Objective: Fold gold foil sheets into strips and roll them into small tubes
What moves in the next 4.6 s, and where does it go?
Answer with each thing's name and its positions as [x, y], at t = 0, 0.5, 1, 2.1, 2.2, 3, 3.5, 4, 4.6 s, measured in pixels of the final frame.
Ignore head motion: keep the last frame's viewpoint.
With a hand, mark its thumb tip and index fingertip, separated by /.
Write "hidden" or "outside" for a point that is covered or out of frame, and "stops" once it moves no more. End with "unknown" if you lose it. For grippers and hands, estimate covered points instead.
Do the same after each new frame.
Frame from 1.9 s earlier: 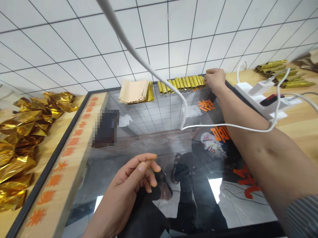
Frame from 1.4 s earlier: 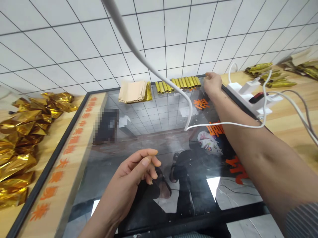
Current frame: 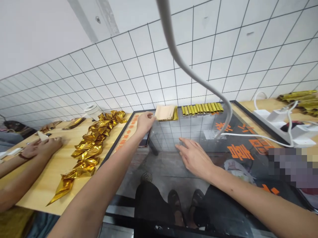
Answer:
tan-backed gold foil sheet: [165, 112] [165, 112] [166, 104] [182, 157] [180, 156] [181, 150] [184, 152] [181, 145] [181, 149]
left hand: [155, 117]/[154, 115] [158, 114]/[154, 112] [154, 108]/[155, 110] [172, 143]/[171, 145] [172, 143]/[172, 145] [184, 155]/[186, 144] [186, 161]/[181, 145] [179, 155]/[179, 142] [182, 157]/[178, 142]
right hand: [183, 152]/[176, 147] [183, 152]/[176, 147] [182, 152]/[176, 147] [181, 165]/[176, 164] [182, 163]/[179, 164] [183, 157]/[179, 145] [186, 147]/[185, 136] [177, 158]/[174, 144] [185, 147]/[184, 135]

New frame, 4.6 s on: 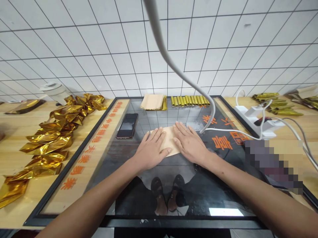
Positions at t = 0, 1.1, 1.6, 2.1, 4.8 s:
left hand: [170, 148]/[166, 133] [171, 151]/[166, 134] [165, 147]/[161, 131] [165, 146]/[161, 131] [166, 142]/[166, 133]
right hand: [174, 139]/[173, 127] [174, 138]/[174, 127] [174, 138]/[173, 128] [170, 144]/[168, 132] [173, 140]/[171, 129]

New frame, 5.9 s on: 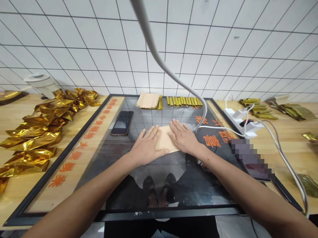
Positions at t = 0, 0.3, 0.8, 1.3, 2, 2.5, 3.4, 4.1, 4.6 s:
tan-backed gold foil sheet: [166, 139] [164, 138] [165, 138] [164, 135] [166, 133] [167, 133] [166, 133] [166, 133] [165, 130]
left hand: [169, 150]/[161, 131] [168, 150]/[162, 130] [169, 149]/[160, 131] [166, 138]/[164, 127] [164, 139]/[166, 130] [165, 141]/[167, 130] [166, 140]/[166, 129] [166, 140]/[166, 130] [167, 138]/[160, 132]
right hand: [169, 133]/[171, 123] [161, 141]/[160, 130] [172, 132]/[173, 123] [167, 137]/[165, 128] [170, 134]/[170, 125] [170, 134]/[170, 123] [168, 136]/[165, 128] [171, 134]/[169, 126] [180, 126]/[179, 120]

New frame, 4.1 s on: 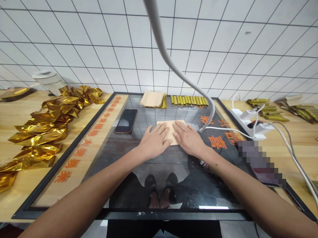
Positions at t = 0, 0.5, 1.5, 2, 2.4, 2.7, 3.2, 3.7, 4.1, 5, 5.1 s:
left hand: [170, 139]/[170, 129] [171, 137]/[164, 132] [171, 140]/[169, 138] [173, 141]/[171, 138] [167, 138]/[168, 139] [171, 141]/[169, 139] [171, 141]/[170, 139] [170, 141]/[171, 136] [171, 139]/[170, 139] [168, 136]/[170, 127] [168, 136]/[170, 127]
right hand: [175, 134]/[173, 125] [185, 126]/[183, 119] [176, 134]/[172, 128] [177, 132]/[172, 125] [179, 131]/[175, 130] [179, 131]/[175, 127] [181, 132]/[174, 127] [180, 134]/[173, 131] [174, 139]/[165, 129] [171, 137]/[171, 127] [172, 137]/[171, 126]

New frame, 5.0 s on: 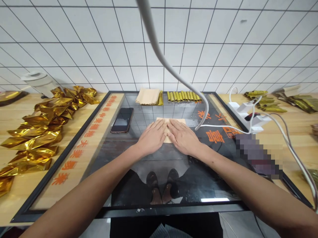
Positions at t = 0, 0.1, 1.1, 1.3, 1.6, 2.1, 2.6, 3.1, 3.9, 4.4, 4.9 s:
right hand: [169, 134]/[168, 123] [169, 134]/[168, 123] [168, 132]/[168, 122] [169, 132]/[170, 122] [171, 131]/[171, 120] [171, 130]/[172, 120] [171, 131]/[172, 120] [172, 131]/[172, 121] [170, 132]/[168, 122] [177, 126]/[177, 117] [171, 132]/[169, 122]

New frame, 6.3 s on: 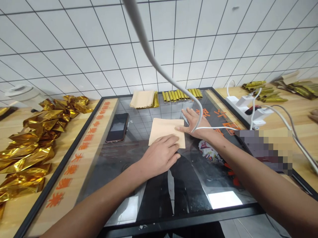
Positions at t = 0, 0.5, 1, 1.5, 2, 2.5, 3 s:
tan-backed gold foil sheet: [167, 133] [167, 133] [167, 132] [167, 132] [165, 131] [163, 129] [162, 129]
left hand: [180, 155]/[180, 150] [182, 156]/[185, 148] [182, 157]/[185, 148] [181, 156]/[185, 147] [173, 147]/[176, 142] [169, 145]/[174, 139] [170, 145]/[174, 139]
right hand: [177, 127]/[183, 110] [179, 120]/[184, 107] [177, 128]/[183, 108] [182, 115]/[186, 104] [177, 127]/[181, 112] [175, 129]/[178, 114] [178, 125]/[179, 113]

